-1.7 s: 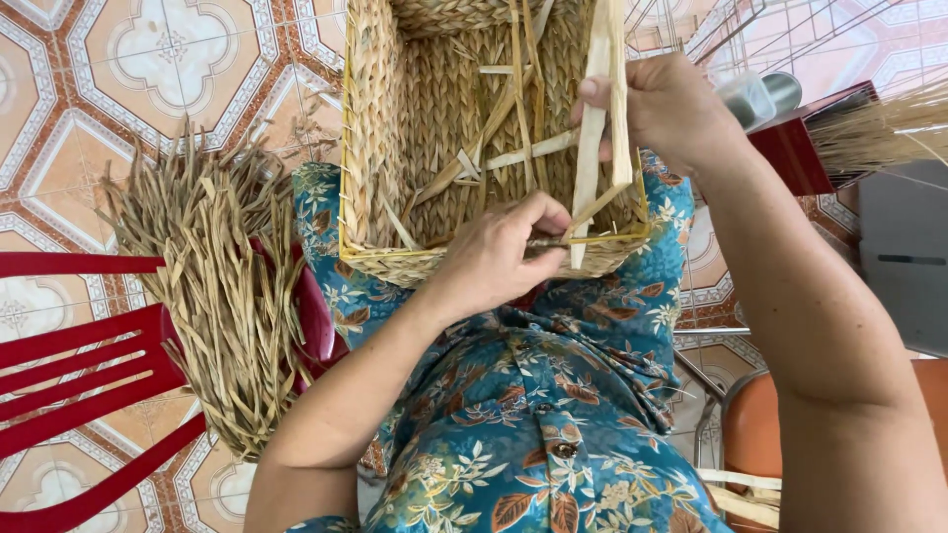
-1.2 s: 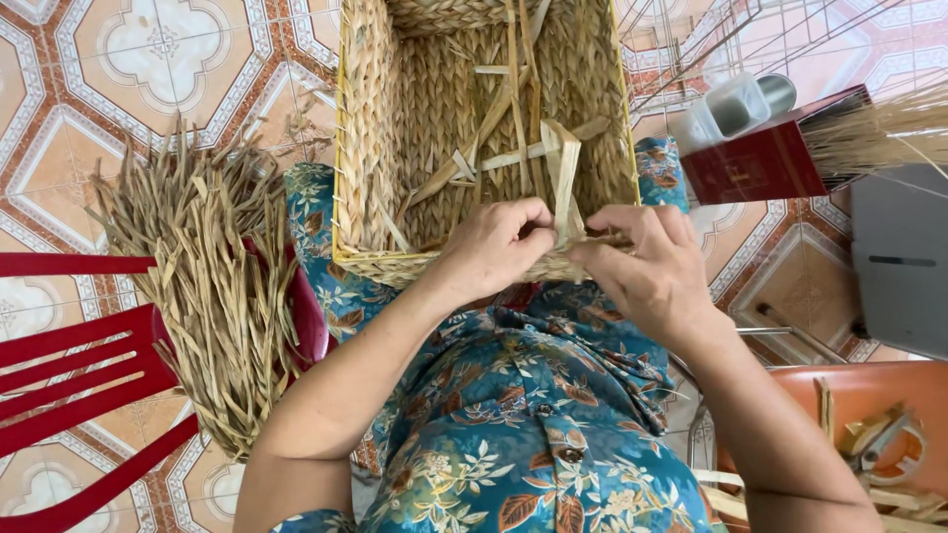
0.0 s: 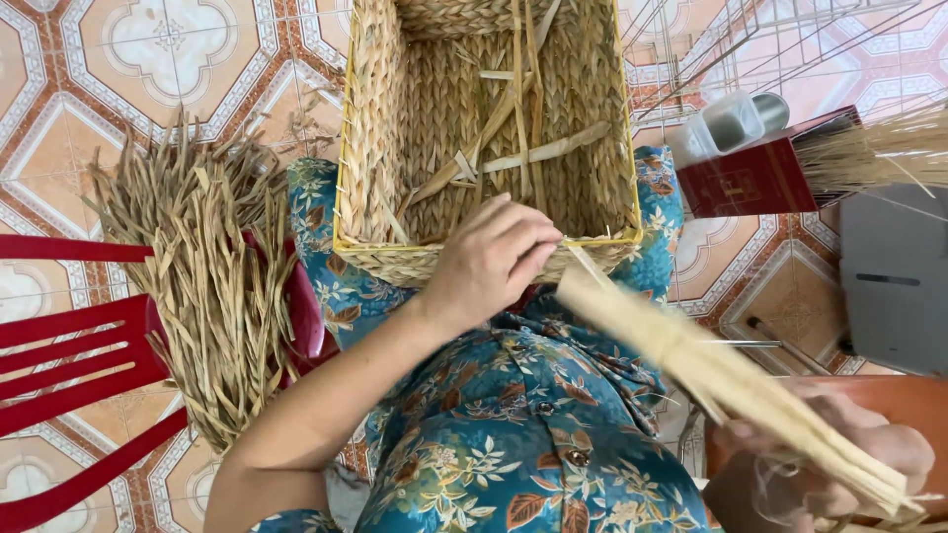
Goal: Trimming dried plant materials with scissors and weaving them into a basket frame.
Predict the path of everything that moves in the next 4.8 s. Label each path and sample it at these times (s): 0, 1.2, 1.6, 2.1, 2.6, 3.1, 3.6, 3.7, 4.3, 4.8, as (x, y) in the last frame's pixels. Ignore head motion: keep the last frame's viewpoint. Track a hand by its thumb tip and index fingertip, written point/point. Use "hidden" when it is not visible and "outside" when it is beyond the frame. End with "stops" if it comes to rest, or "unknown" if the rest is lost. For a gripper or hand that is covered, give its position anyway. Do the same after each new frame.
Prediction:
long flat dried plant strip: (711, 370) (654, 119) (647, 105) (605, 112) (567, 193) (708, 395) (799, 378) (800, 384) (625, 99) (671, 108)
left hand: (554, 249)/(551, 236) (572, 256)/(560, 247) (579, 253)/(564, 233) (579, 259)/(560, 237) (570, 240)/(555, 242) (567, 243)/(550, 241) (566, 242)/(552, 225) (569, 249)/(560, 234) (583, 261)/(572, 246) (600, 250)/(588, 237)
right hand: (792, 474)/(788, 439) outside/(739, 24) (685, 15)/(660, 67) (610, 81)/(598, 119) (612, 247)/(608, 224) (685, 397)/(695, 381) (792, 391)/(759, 355) (832, 398)/(802, 367) outside/(751, 40) outside/(715, 24)

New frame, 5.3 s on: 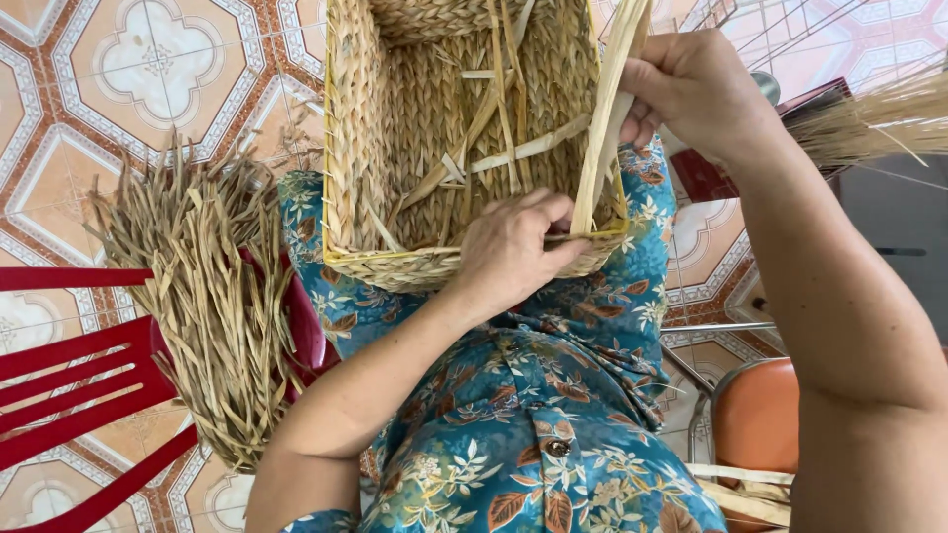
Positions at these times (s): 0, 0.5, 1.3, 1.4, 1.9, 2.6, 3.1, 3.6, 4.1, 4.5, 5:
woven rectangular basket: (471, 124) (472, 126) (468, 129) (469, 132) (471, 131) (460, 132) (466, 131) (458, 130) (453, 133) (467, 126) (475, 126)
long flat dried plant strip: (612, 81) (595, 88) (552, 166) (551, 171) (568, 203) (719, 383) (747, 384) (587, 4) (647, 41) (595, 85) (582, 98)
left hand: (587, 254)/(559, 238) (581, 251)/(560, 229) (564, 238)/(555, 236) (563, 238)/(552, 239) (566, 241)/(553, 233) (564, 227)/(546, 232) (581, 263)/(583, 230) (565, 228)/(553, 231) (564, 219)/(552, 229) (576, 255)/(560, 234) (570, 255)/(553, 228)
right hand: (622, 63)/(609, 86) (601, 81)/(588, 100) (617, 205)/(606, 179) (609, 249)/(596, 230) (609, 314)/(608, 308) (688, 336)/(674, 318) (713, 373)/(722, 360) outside outside (598, 113)/(593, 119) (586, 118)/(595, 131)

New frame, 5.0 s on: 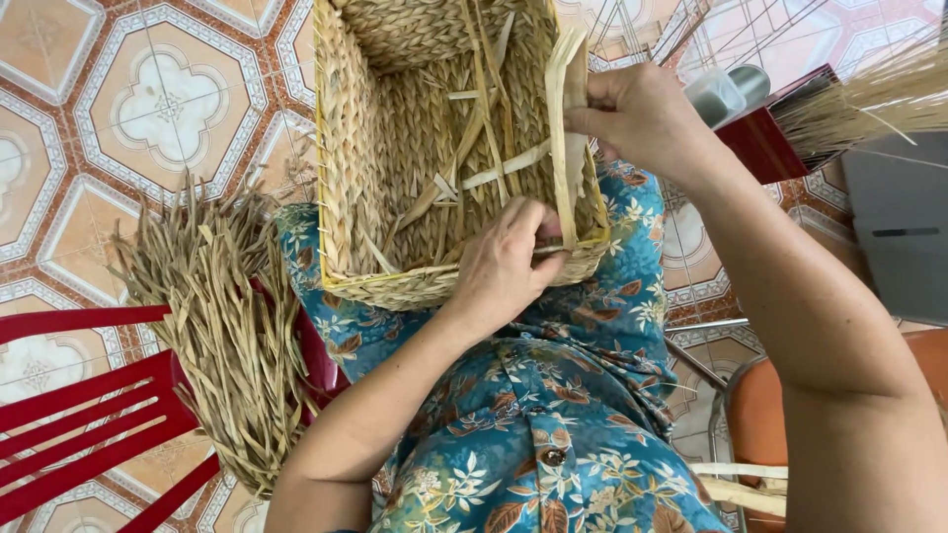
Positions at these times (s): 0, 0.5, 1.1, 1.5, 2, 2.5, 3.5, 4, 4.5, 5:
long flat dried plant strip: (558, 101) (549, 103) (538, 116) (549, 116) (537, 148) (538, 189) (586, 277) (670, 386) (787, 366) (824, 359)
thin sliver of plant fiber: hidden hidden hidden hidden hidden hidden hidden hidden (639, 303) (793, 296)
left hand: (563, 257)/(542, 232) (567, 259)/(544, 243) (568, 262)/(545, 241) (564, 258)/(547, 239) (567, 247)/(558, 235) (566, 244)/(552, 243) (564, 242)/(536, 229) (561, 238)/(538, 216) (557, 256)/(562, 240) (671, 328)/(708, 268)
right hand: (565, 120)/(575, 131) (562, 126)/(568, 131) (553, 141)/(575, 151) (569, 184)/(562, 177) (588, 204)/(579, 181) (594, 251)/(601, 238) (660, 334)/(671, 336) (610, 305)/(605, 280) (706, 362)/(694, 349) (841, 319)/(831, 309)

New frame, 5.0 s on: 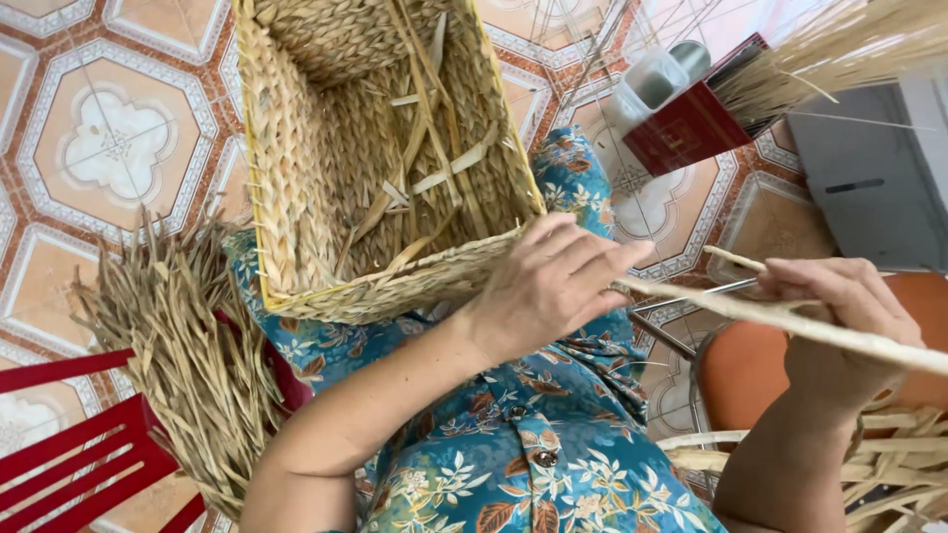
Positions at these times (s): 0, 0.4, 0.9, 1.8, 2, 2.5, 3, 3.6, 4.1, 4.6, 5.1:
woven rectangular basket: (382, 148) (382, 148) (382, 148) (373, 155) (367, 151) (366, 154) (362, 152) (372, 151) (378, 152) stops
long flat dried plant strip: (770, 317) (788, 315) (649, 370) (602, 390) (602, 379) (566, 347) (629, 265) (571, 80) (546, 101) (501, 104) (497, 105)
thin sliver of plant fiber: (733, 259) (782, 294) (662, 209) (611, 231) (561, 289) stops
left hand: (626, 305)/(649, 242) (728, 321)/(767, 286) (675, 419)/(699, 416) (502, 252)/(514, 223) (496, 246)/(513, 223) (498, 244)/(510, 221) (503, 246)/(515, 223) (525, 226)/(517, 227) (530, 234)/(515, 230) (533, 239)/(509, 223) (530, 243)/(505, 222)
right hand: (785, 276)/(775, 268) (790, 271)/(775, 254) (729, 197)/(719, 178) (572, 268)/(556, 265) (705, 295)/(681, 297) (556, 286)/(546, 251) (624, 283)/(613, 247) (581, 49)/(553, 46) (535, 160)/(517, 152) (520, 175)/(517, 171) (517, 182)/(526, 181)

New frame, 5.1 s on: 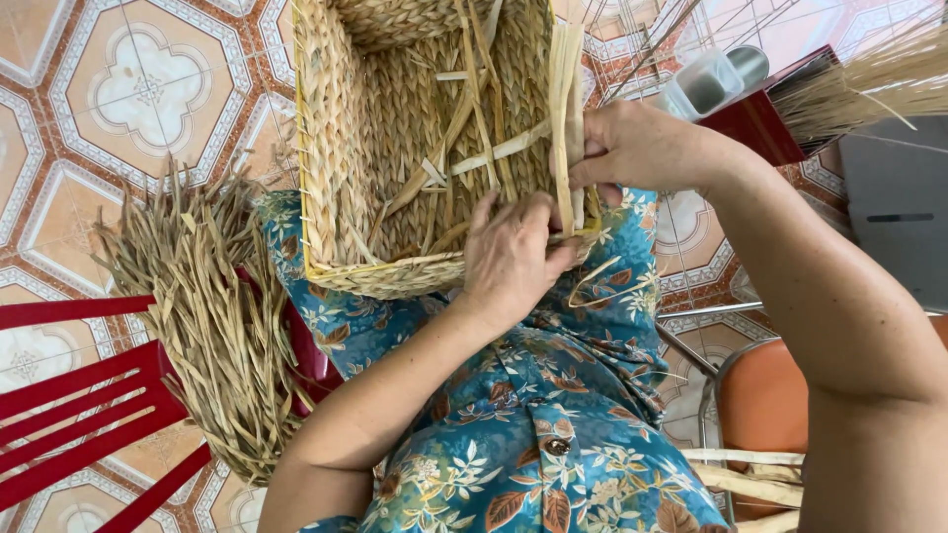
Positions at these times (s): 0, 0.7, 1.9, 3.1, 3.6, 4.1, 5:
woven rectangular basket: (440, 127) (443, 136) (435, 138) (431, 126) (437, 122) (459, 72) (397, 116)
long flat dried plant strip: (563, 96) (561, 120) (765, 367) (565, 193) (556, 195) (619, 144) hidden
left hand: (574, 242)/(552, 218) (572, 234)/(555, 232) (569, 238)/(557, 227) (510, 250)/(509, 243) (499, 251)/(498, 244) (564, 200)/(553, 201) (551, 191)/(543, 189)
right hand: (572, 178)/(580, 178) (602, 237)/(589, 201) (730, 352)/(710, 339) unknown

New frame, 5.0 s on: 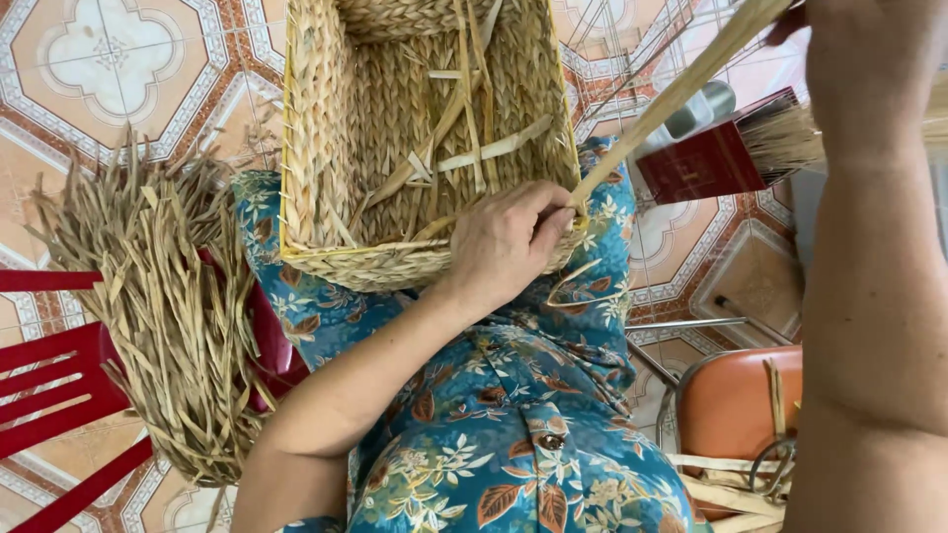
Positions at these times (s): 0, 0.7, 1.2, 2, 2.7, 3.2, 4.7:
woven rectangular basket: (425, 126) (440, 131) (443, 133) (448, 130) (447, 130) (443, 132) (440, 135)
long flat dried plant strip: hidden (621, 160) (584, 148) (570, 152) (543, 186) (546, 148) (759, 319)
left hand: (569, 214)/(560, 211) (571, 247)/(559, 233) (572, 247)/(557, 226) (572, 245)/(557, 221) (574, 238)/(560, 225) (568, 233)/(560, 229) (567, 254)/(563, 241)

